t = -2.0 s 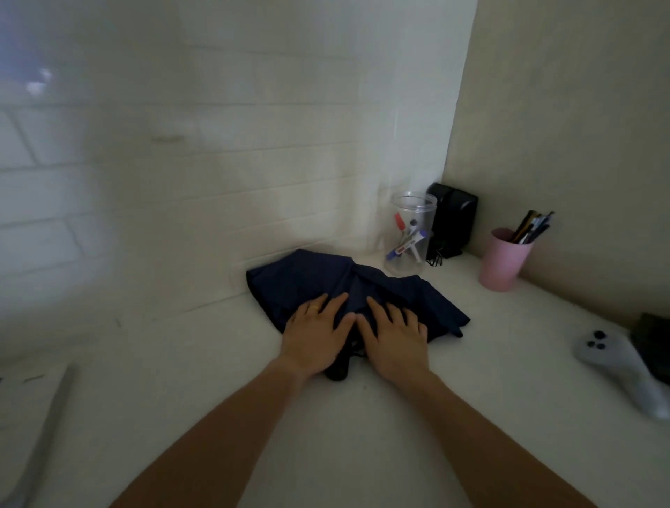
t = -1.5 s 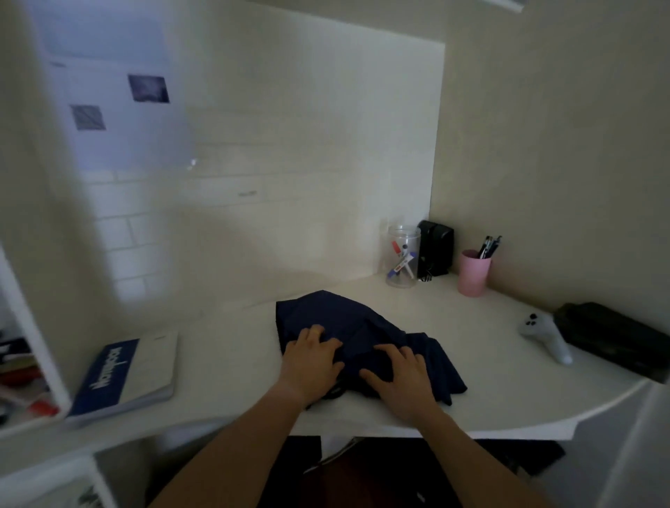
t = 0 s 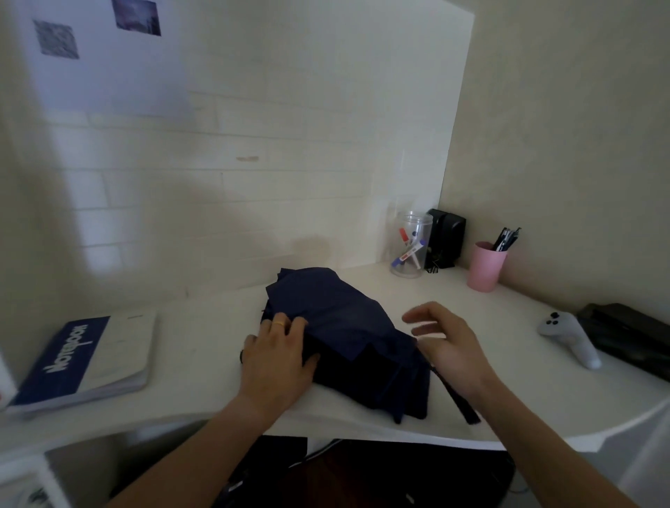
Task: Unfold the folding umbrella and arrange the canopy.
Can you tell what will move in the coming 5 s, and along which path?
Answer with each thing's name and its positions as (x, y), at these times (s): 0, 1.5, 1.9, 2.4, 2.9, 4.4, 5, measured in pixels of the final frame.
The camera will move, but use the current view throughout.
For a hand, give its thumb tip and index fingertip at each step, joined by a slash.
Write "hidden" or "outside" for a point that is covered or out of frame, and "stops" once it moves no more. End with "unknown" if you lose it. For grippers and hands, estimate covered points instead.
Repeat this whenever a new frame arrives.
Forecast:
navy blue folding umbrella: (345, 340) (346, 348) (337, 349) (248, 312) (311, 339) (320, 340) (320, 339)
left hand: (317, 359)/(300, 332) (326, 329)/(323, 330) (271, 357)/(265, 336) (276, 219)/(271, 189) (386, 284)/(383, 270) (300, 331)/(305, 333) (339, 398)/(329, 333)
right hand: (421, 344)/(405, 322) (375, 327)/(373, 324) (355, 301)/(349, 299) (329, 269)/(325, 271) (353, 362)/(346, 362) (356, 433)/(357, 408) (360, 439)/(361, 436)

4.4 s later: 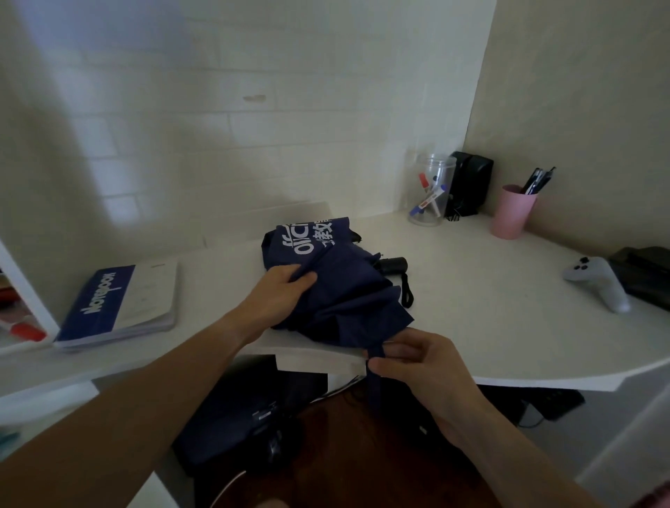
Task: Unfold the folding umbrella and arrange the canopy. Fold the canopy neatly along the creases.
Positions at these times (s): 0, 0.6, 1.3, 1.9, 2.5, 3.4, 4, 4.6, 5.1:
navy blue folding umbrella: (335, 283) (335, 282) (333, 287) (350, 217) (351, 261) (326, 243) (328, 258) (322, 263) (322, 269)
left hand: (315, 275)/(320, 277) (355, 337)/(344, 276) (331, 280)/(321, 276) (339, 200)/(315, 199) (289, 222)/(292, 213) (262, 249)/(263, 244) (347, 353)/(348, 322) (310, 326)/(307, 299) (312, 259)/(306, 239)
right hand: (371, 367)/(372, 345) (374, 373)/(376, 371) (382, 281)/(378, 286) (350, 111)/(362, 110) (320, 243)/(314, 204) (387, 341)/(374, 325) (384, 429)/(372, 402) (362, 310)/(368, 295) (329, 238)/(338, 224)

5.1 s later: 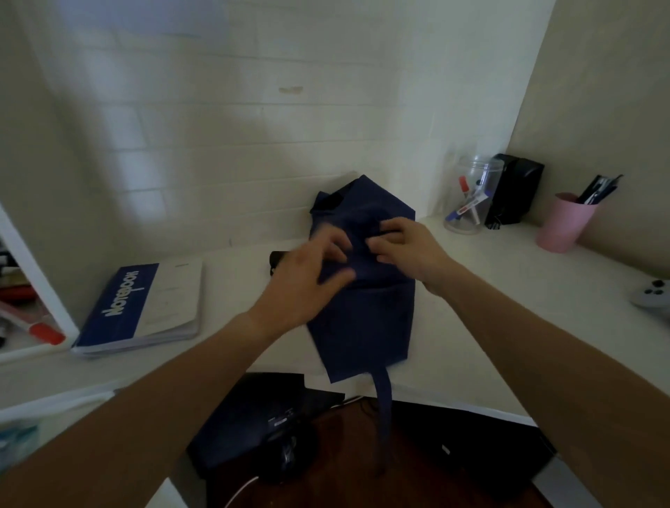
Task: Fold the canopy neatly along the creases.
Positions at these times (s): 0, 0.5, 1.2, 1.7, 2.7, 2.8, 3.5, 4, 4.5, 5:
navy blue folding umbrella: (361, 281) (360, 276) (382, 290) (386, 291) stops
left hand: (353, 271)/(346, 247) (348, 358)/(349, 299) (358, 341)/(337, 313) (344, 340)/(351, 336) (355, 380)/(351, 368) (362, 385)/(351, 375) (375, 370)/(376, 326) (365, 369)/(372, 342) (343, 360)/(346, 342) (347, 293)/(337, 281)
right hand: (369, 246)/(378, 231) (392, 350)/(378, 308) (417, 334)/(422, 299) (432, 329)/(427, 302) (436, 333)/(437, 346) (436, 333)/(441, 328) (426, 326)/(427, 341) (399, 368)/(379, 351) (430, 350)/(424, 336) (432, 299)/(435, 296)

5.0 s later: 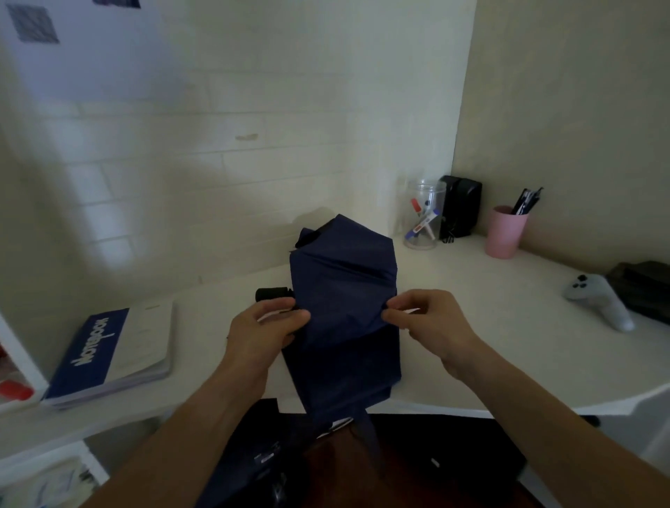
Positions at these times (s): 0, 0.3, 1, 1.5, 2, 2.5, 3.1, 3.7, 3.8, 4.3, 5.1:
left hand: (307, 315)/(298, 305) (296, 304)/(296, 307) (301, 315)/(305, 317) (304, 339)/(307, 344) (301, 337)/(285, 353) (342, 379)/(355, 345) (321, 379)/(329, 336) (318, 266)/(309, 263) (321, 256)/(322, 266) (341, 330)/(327, 342) (325, 332)/(336, 331)
right hand: (384, 313)/(386, 309) (397, 320)/(398, 311) (393, 320)/(392, 309) (391, 346)/(382, 330) (396, 372)/(393, 372) (356, 348)/(340, 328) (385, 361)/(372, 325) (381, 360)/(368, 326) (382, 359)/(369, 326) (384, 361)/(371, 327) (388, 315)/(382, 302)

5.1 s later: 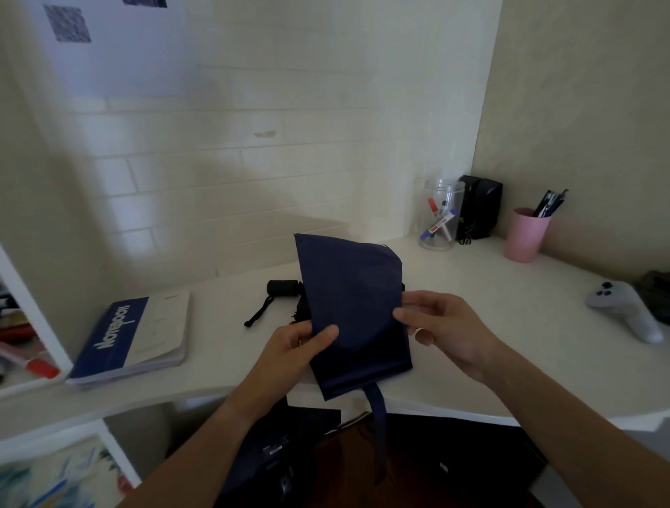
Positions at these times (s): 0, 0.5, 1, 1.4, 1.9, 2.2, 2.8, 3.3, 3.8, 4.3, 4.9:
navy blue folding umbrella: (354, 309) (352, 318) (353, 324) (352, 319) (349, 320) (353, 316) (351, 313) (350, 313) (353, 321) stops
left hand: (333, 330)/(345, 329) (332, 337)/(314, 369) (327, 377)/(304, 375) (354, 371)/(364, 335) (355, 389)/(370, 354) (348, 359)/(365, 338) (364, 370)/(372, 334) (361, 376)/(375, 343) (338, 366)/(330, 342) (331, 337)/(329, 322) (324, 358)/(319, 355)
right hand: (397, 316)/(391, 302) (401, 322)/(398, 327) (394, 348)/(417, 373) (394, 355)/(414, 374) (381, 360)/(368, 336) (384, 359)/(373, 324) (382, 359)/(376, 326) (390, 278)/(396, 279) (405, 349)/(395, 336) (406, 348)/(392, 307) (399, 346)/(412, 311)

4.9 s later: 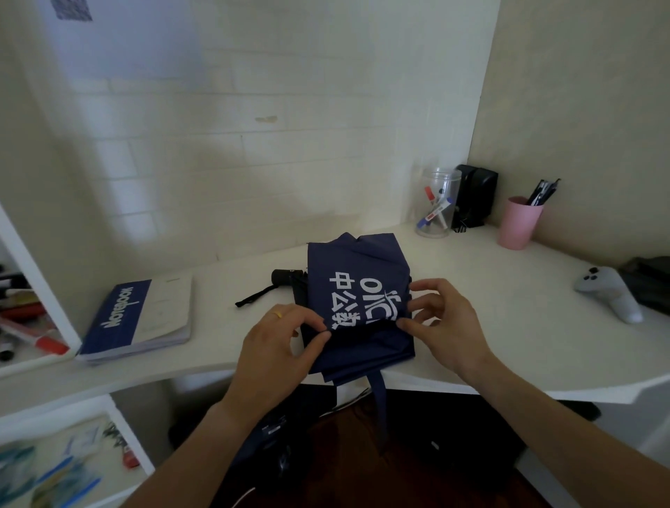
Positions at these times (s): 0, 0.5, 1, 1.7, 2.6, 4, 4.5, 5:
navy blue folding umbrella: (358, 304) (357, 305) (356, 307) (357, 306) (357, 302) (350, 279) (347, 281) (350, 289)
left hand: (327, 334)/(322, 331) (331, 355)/(329, 348) (330, 370)/(327, 363) (317, 378)/(330, 360) (367, 359)/(381, 327) (344, 336)/(354, 305) (342, 336)/(351, 314) (334, 300)/(301, 271)
right hand: (398, 324)/(411, 292) (397, 335)/(400, 304) (405, 349)/(406, 315) (411, 349)/(407, 343) (378, 330)/(367, 302) (371, 228)/(377, 225) (387, 311)/(375, 300) (386, 342)/(377, 342)

